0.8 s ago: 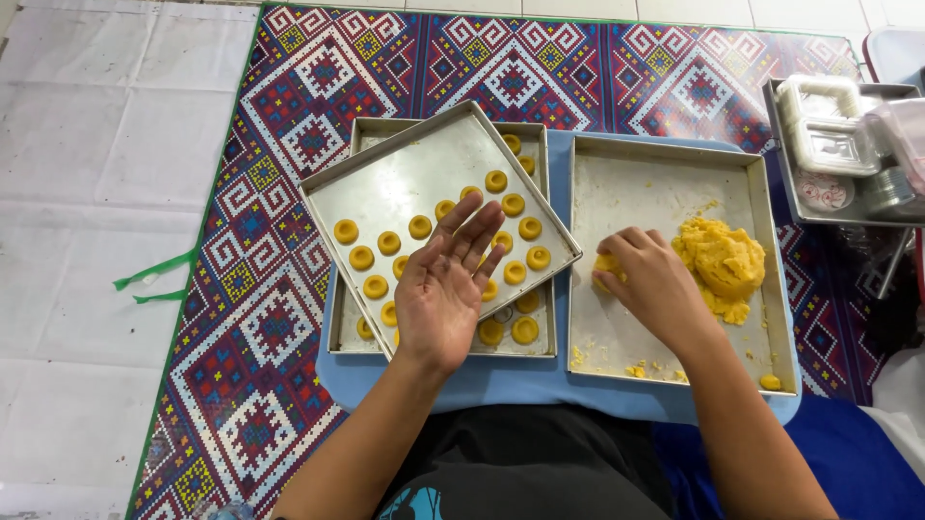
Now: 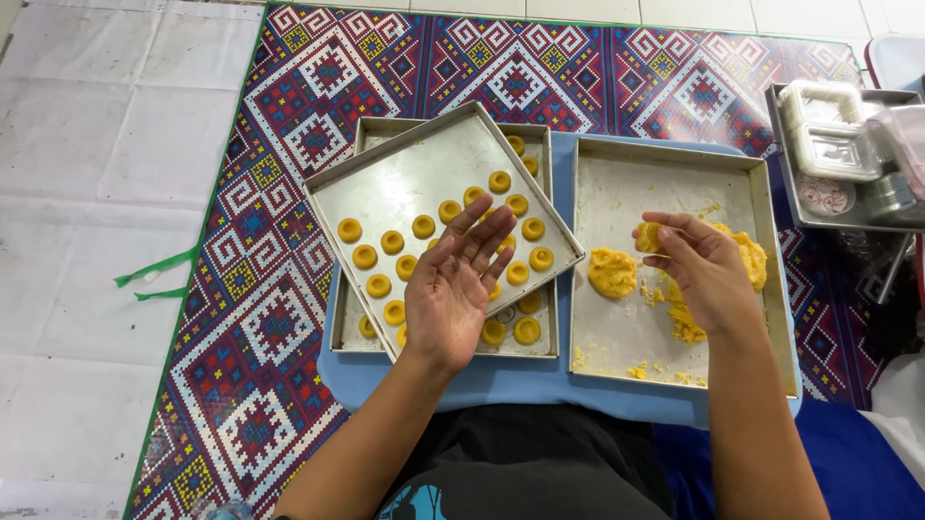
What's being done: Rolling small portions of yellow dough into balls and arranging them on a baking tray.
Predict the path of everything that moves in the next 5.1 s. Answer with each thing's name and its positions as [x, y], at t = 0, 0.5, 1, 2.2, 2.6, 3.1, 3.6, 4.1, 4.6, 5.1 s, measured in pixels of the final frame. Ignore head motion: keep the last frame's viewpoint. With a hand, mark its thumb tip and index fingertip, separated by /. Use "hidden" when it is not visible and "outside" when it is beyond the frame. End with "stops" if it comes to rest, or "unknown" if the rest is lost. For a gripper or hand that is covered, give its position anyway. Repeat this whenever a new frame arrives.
small piece of yellow dough: [647, 237] [596, 260] [529, 289] hidden hidden [510, 306] [517, 284] [508, 287] hidden hidden
left hand: [450, 239]/[485, 198] [535, 227]/[584, 203] [527, 220]/[576, 198] [525, 225]/[590, 219] [550, 250]/[614, 247] [512, 225]/[579, 211] [534, 233]/[573, 212] [511, 227]/[556, 207] [526, 245]/[583, 237] [561, 261]/[624, 269]
right hand: [656, 232]/[644, 216] [532, 300]/[523, 283] [544, 298]/[534, 277] [466, 341]/[459, 262] [486, 317]/[475, 234] [523, 308]/[506, 293] [533, 294]/[515, 286] [607, 273]/[612, 246] [469, 337]/[463, 268] [451, 332]/[442, 225]

